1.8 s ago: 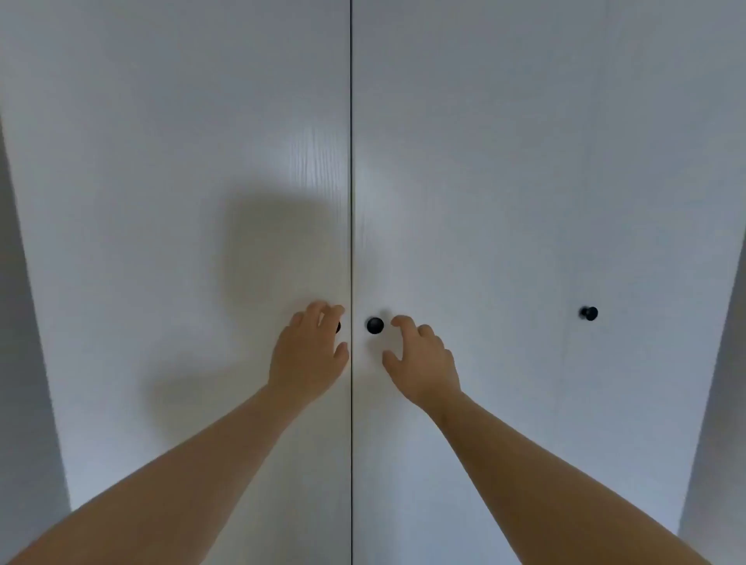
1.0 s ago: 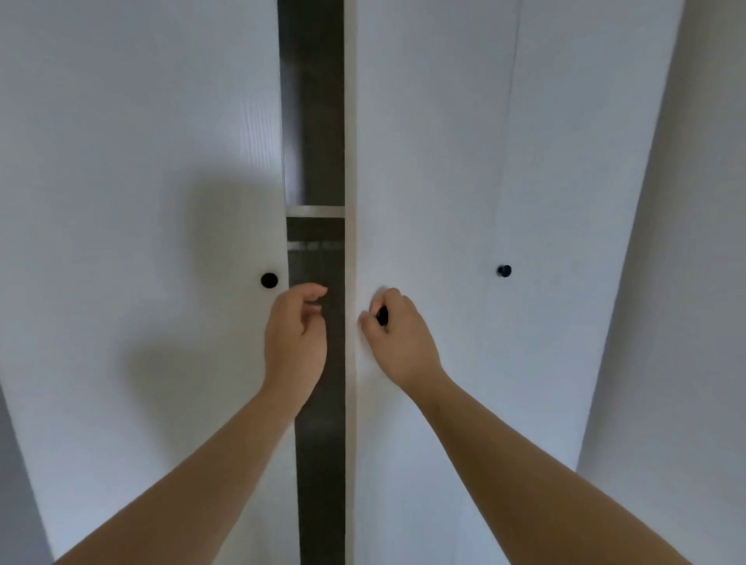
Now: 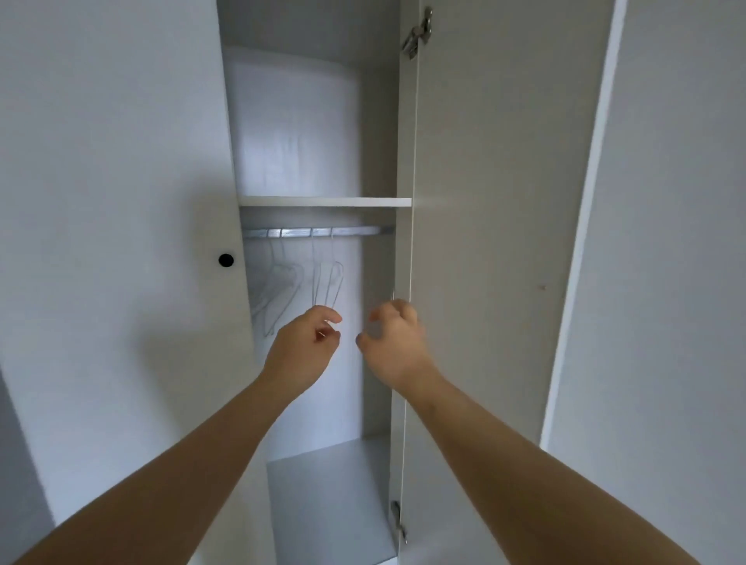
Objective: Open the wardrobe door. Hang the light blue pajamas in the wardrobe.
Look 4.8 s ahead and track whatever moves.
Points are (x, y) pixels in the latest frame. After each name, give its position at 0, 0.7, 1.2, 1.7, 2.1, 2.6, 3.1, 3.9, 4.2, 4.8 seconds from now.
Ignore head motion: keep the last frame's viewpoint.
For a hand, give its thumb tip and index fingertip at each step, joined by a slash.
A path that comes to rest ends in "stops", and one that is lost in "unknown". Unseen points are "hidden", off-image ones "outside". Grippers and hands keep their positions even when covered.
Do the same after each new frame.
white wardrobe door with black knob: (117, 268) (86, 218) (92, 241) outside outside outside outside hidden hidden hidden
left hand: (332, 329)/(342, 320) (209, 270)/(218, 246) (215, 275)/(210, 272) (11, 329)/(11, 316) outside outside outside unknown
right hand: (362, 330)/(369, 312) (251, 280)/(256, 279) (247, 296)/(251, 292) (126, 368)/(133, 359) outside outside outside unknown

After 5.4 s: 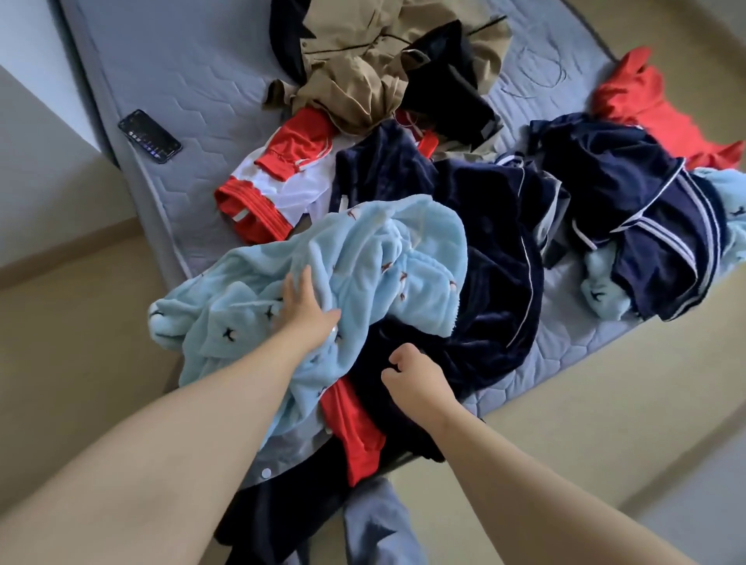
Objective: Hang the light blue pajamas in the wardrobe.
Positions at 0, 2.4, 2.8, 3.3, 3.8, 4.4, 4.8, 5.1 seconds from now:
light blue penguin-print pajama top: (321, 291) (159, 384) (88, 436) (80, 448) (79, 424) outside outside hidden
left hand: (338, 309)/(303, 263) outside outside outside outside unknown
right hand: (388, 367)/(388, 355) (158, 349)/(108, 365) outside outside (71, 390)/(59, 373) unknown

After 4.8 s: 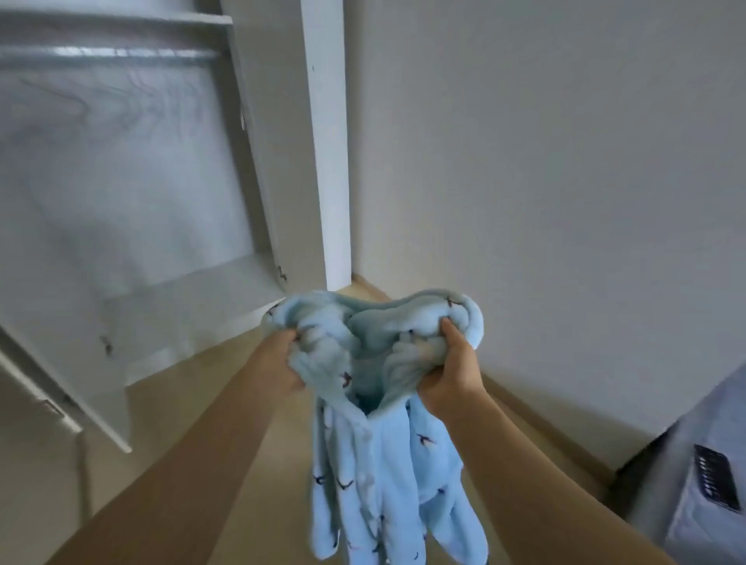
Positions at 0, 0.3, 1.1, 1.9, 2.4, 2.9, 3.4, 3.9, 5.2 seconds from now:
light blue penguin-print pajama top: (379, 419) (253, 334) (120, 234) (33, 170) (1, 153) outside outside outside hidden
white wire clothes hanger: hidden hidden outside outside outside outside outside outside (161, 183)
right hand: (441, 315)/(414, 333) (333, 253)/(313, 276) (137, 182)/(146, 191) (51, 130)/(51, 129) outside outside outside outside (168, 175)/(160, 172)

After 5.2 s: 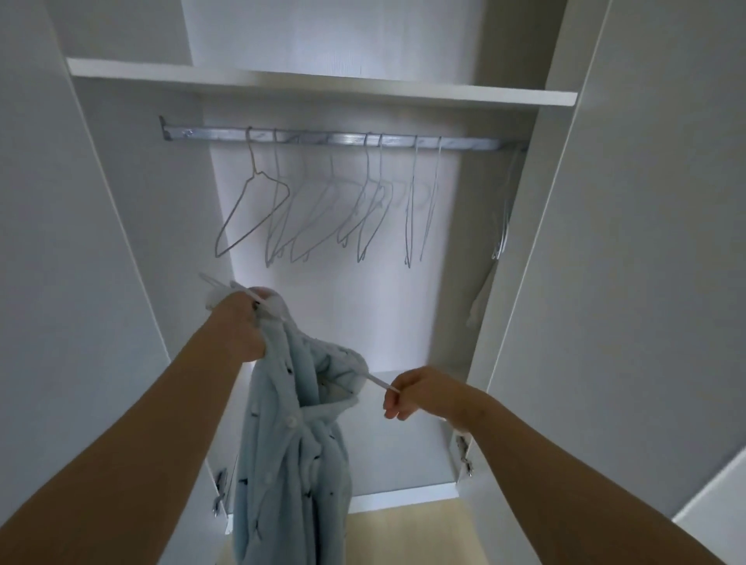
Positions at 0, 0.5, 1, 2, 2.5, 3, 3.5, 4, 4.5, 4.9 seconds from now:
light blue penguin-print pajama top: hidden (371, 469) (272, 434) (321, 414) (319, 415) (270, 401) (262, 416) (282, 430) (305, 430) (299, 422)
white wire clothes hanger: (371, 379) (405, 366) (421, 350) (367, 334) (377, 264) (343, 243) (226, 294) (254, 298) (302, 311) (272, 290)
right hand: (394, 409)/(382, 409) (418, 313)/(402, 323) (454, 310)/(455, 339) (381, 268)/(376, 263) (442, 301)/(449, 310) (347, 396)/(357, 391) (400, 307)/(380, 320) (425, 301)/(426, 317) (427, 279)/(433, 289) (442, 270)/(448, 278)

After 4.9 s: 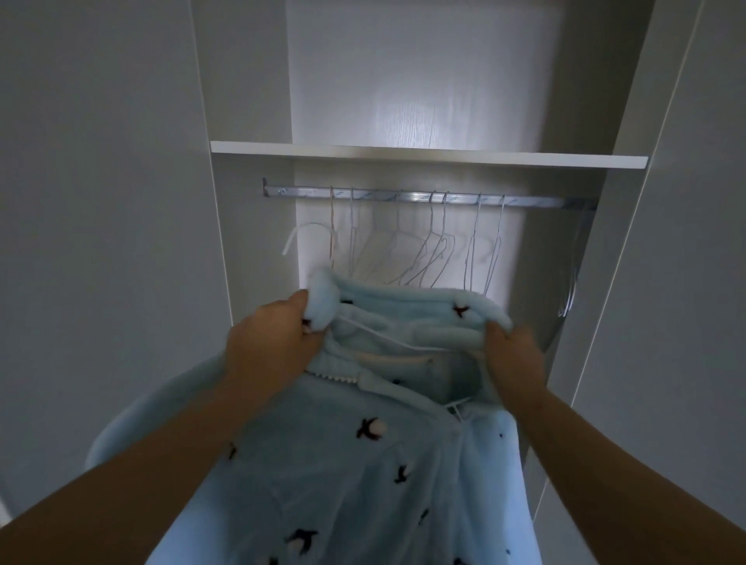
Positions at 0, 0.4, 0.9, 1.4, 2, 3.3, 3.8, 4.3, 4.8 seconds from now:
light blue penguin-print pajama top: (350, 448) (342, 446) (334, 452) (338, 439) (324, 434) (328, 471) (346, 464) (355, 461) (352, 461)
white wire clothes hanger: (338, 324) (320, 347) (302, 349) (308, 344) (290, 330) (313, 340) (313, 346) (332, 346) (355, 340)
left hand: (324, 309)/(310, 280) (308, 346)/(307, 335) (291, 350)/(292, 338) (300, 342)/(298, 331) (281, 323)/(279, 324) (302, 336)/(302, 334) (310, 343)/(321, 359) (324, 338)/(320, 342) (345, 330)/(333, 333)
right hand: (496, 319)/(503, 328) (511, 344)/(512, 359) (469, 365)/(461, 363) (454, 385)/(462, 389) (442, 365)/(450, 352) (484, 375)/(484, 380) (482, 359)/(464, 346) (510, 366)/(509, 365) (405, 374)/(411, 391)

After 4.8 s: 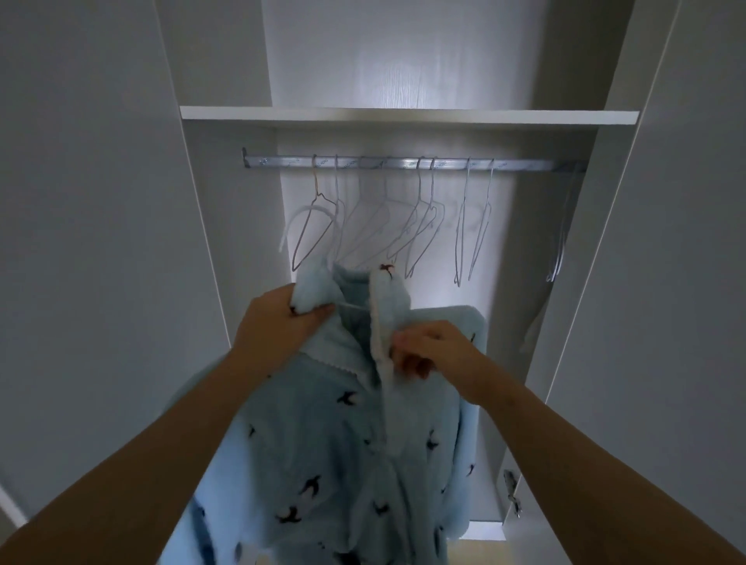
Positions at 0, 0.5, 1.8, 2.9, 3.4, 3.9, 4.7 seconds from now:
light blue penguin-print pajama top: (338, 425) (362, 431) (359, 420) (281, 336) (282, 295) stops
white wire clothes hanger: (338, 309) (356, 286) (383, 318) (230, 191) (242, 154) (255, 169) (252, 178)
left hand: (329, 299)/(317, 303) (354, 311)/(350, 301) (329, 252)/(323, 272) (218, 235)/(222, 236) (234, 206)/(234, 192) (241, 207)/(238, 201) (260, 266)/(268, 263)
right hand: (389, 340)/(395, 356) (382, 308)/(396, 343) (436, 329)/(432, 357) (244, 243)/(233, 241) unknown

